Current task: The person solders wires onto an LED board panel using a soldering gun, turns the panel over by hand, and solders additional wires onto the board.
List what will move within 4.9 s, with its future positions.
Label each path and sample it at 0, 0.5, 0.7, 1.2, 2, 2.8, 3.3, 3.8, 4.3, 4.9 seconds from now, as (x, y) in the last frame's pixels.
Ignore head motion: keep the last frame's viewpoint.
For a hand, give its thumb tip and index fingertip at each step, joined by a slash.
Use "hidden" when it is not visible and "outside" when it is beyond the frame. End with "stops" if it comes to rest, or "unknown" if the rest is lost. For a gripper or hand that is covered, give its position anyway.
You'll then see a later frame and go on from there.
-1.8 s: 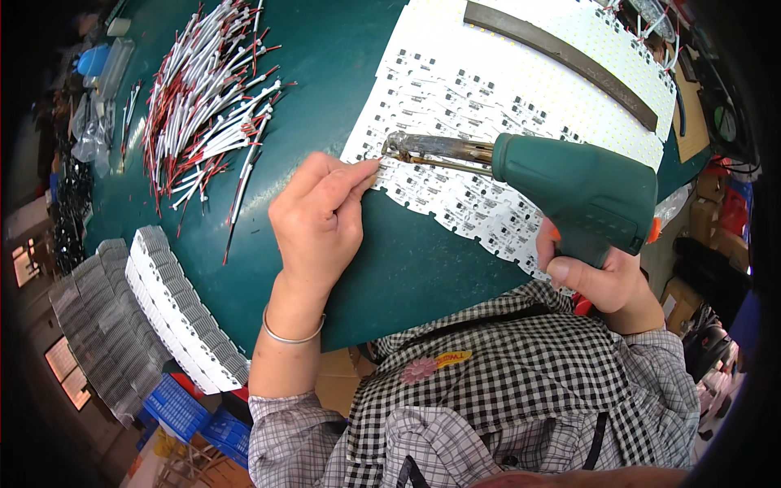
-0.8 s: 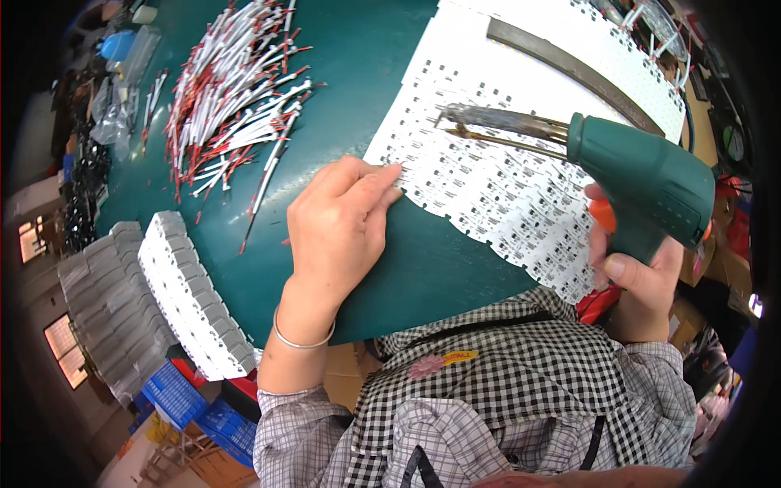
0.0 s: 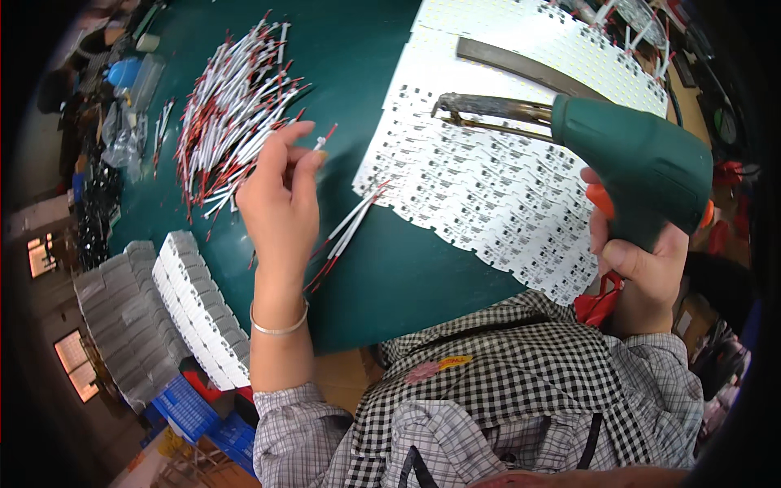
green soldering gun: (628, 152) (583, 164) (560, 170) (534, 168) (568, 150) (551, 187) (587, 166) (608, 144) (643, 137) (567, 149)
white-sleeved red and black wire: (318, 145) (381, 166) (380, 170) (380, 169) (380, 168) (389, 177) (394, 172) (358, 210) (358, 210) hidden
white-sleeved red and black wire: (267, 206) (267, 206) (267, 206) (267, 206) (267, 206) (267, 206) (267, 206) (270, 208) (344, 163) (386, 153)
left hand: (313, 152)/(312, 143) (360, 189)/(375, 170) (358, 196)/(374, 174) (363, 194)/(373, 174) (364, 191)/(374, 175) (376, 186)/(382, 174) (375, 185)/(385, 173) (299, 192)/(295, 183) (324, 175)/(328, 163) (371, 171)/(380, 157)
right hand: (605, 253)/(610, 162) (573, 258)/(571, 205) (554, 268)/(554, 218) (528, 258)/(523, 210) (554, 249)/(548, 184) (543, 264)/(537, 227) (564, 257)/(561, 186) (590, 244)/(580, 159) (618, 245)/(612, 148) (560, 245)/(550, 182)

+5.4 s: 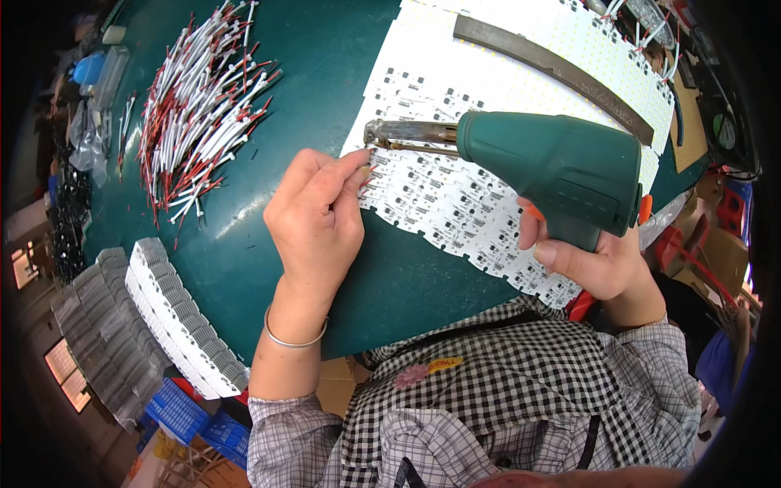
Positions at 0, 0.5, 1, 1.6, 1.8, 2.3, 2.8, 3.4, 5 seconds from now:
green soldering gun: (549, 159) (587, 144) (611, 155) (576, 179) (569, 179) (617, 163) (701, 150) (685, 151) (553, 160)
white-sleeved red and black wire: (370, 151) (372, 151) (375, 156) (385, 152) (385, 152) (387, 151) (342, 199) (342, 199) hidden
white-sleeved red and black wire: hidden hidden hidden hidden hidden hidden hidden (327, 108) (374, 135)
left hand: (354, 167)/(362, 153) (358, 167)/(364, 154) (354, 169)/(366, 152) (363, 170)/(376, 156) (364, 171)/(375, 157) (359, 175)/(375, 158) (311, 180)/(311, 167) (297, 132)/(309, 109) (359, 155)/(367, 144)
right hand: (541, 253)/(533, 194) (562, 259)/(558, 185) (582, 263)/(578, 177) (559, 266)/(550, 212) (554, 267)/(549, 214) (585, 263)/(580, 187) (668, 245)/(669, 156) (649, 251)/(651, 142) (540, 252)/(538, 207)

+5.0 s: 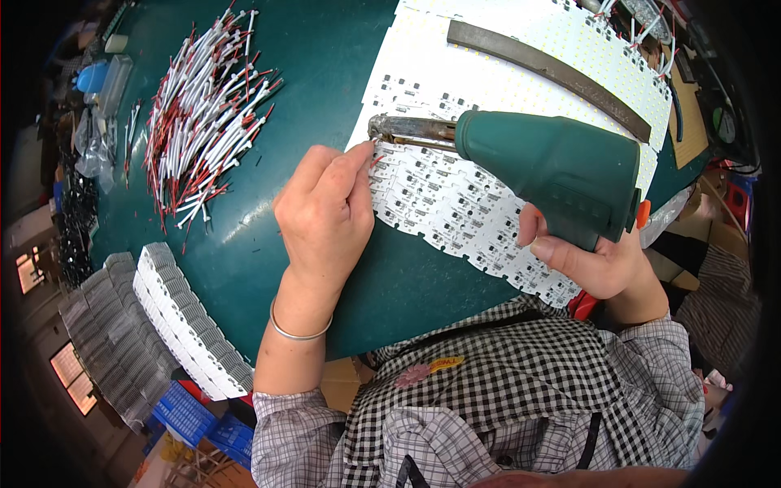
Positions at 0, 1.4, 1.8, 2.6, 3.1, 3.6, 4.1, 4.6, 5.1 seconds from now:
green soldering gun: (547, 161) (569, 170) (591, 168) (649, 153) (719, 159) (629, 146) (590, 140) (574, 142) (557, 151)
white-sleeved red and black wire: (373, 142) (385, 147) (386, 145) (344, 205) (344, 205) hidden hidden hidden hidden
white-sleeved red and black wire: hidden hidden hidden (255, 128) (302, 103) (376, 128) (381, 129) stops
left hand: (359, 162)/(366, 151) (368, 163)/(377, 153) (370, 162)/(380, 149) (248, 138)/(243, 133) (294, 118)/(288, 111) (363, 147)/(370, 136) stops
right hand: (536, 252)/(533, 207) (559, 257)/(551, 209) (566, 256)/(561, 208) (617, 255)/(615, 158) (671, 262)/(677, 151) (599, 253)/(597, 174) (570, 241)/(563, 176) (559, 238)/(551, 170) (546, 241)/(544, 188)

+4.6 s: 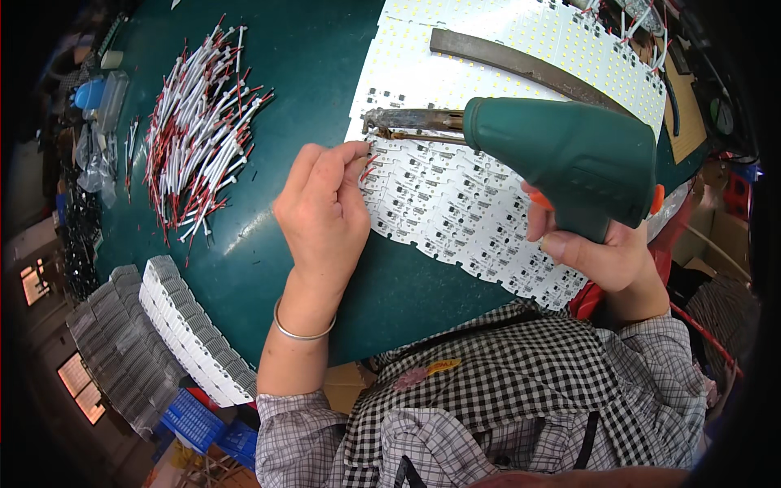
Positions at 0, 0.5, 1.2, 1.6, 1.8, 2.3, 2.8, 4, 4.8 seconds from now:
green soldering gun: (561, 146) (545, 156) (612, 142) (587, 161) (575, 163) (591, 159) (627, 142) (650, 142) (559, 131)
white-sleeved red and black wire: (370, 144) (370, 144) (371, 148) (381, 147) (379, 145) (383, 145) (369, 162) (369, 162) hidden
white-sleeved red and black wire: hidden hidden hidden hidden hidden hidden hidden (282, 124) (362, 127)
left hand: (352, 158)/(359, 150) (353, 160)/(361, 151) (352, 161)/(360, 149) (362, 160)/(371, 150) (361, 162)/(370, 151) (362, 164)/(375, 153) (344, 187)/(347, 172) (266, 143)/(265, 123) (349, 146)/(354, 134)
right hand: (548, 245)/(539, 176) (536, 248)/(532, 195) (586, 246)/(579, 152) (569, 257)/(558, 191) (560, 255)/(550, 192) (568, 253)/(563, 195) (603, 246)/(595, 149) (621, 249)/(621, 151) (551, 229)/(535, 165)

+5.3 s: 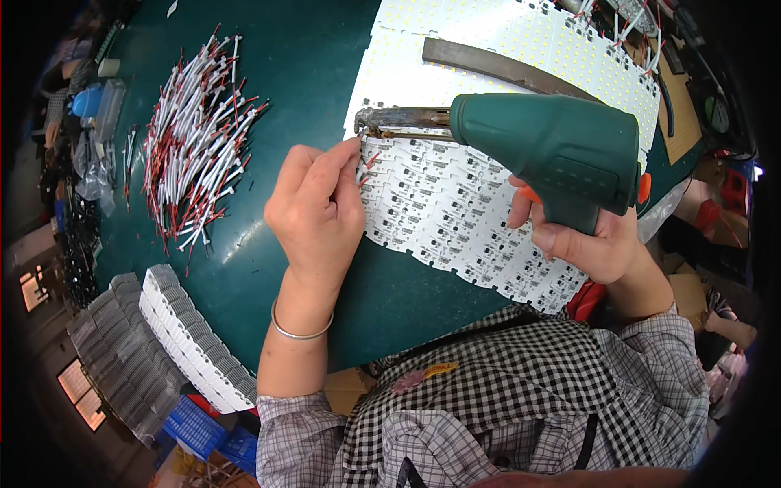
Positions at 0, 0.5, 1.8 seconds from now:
green soldering gun: (547, 138) (558, 138) (562, 161)
right hand: (539, 236)/(524, 170) (540, 239)/(529, 193) (549, 250)/(541, 190)

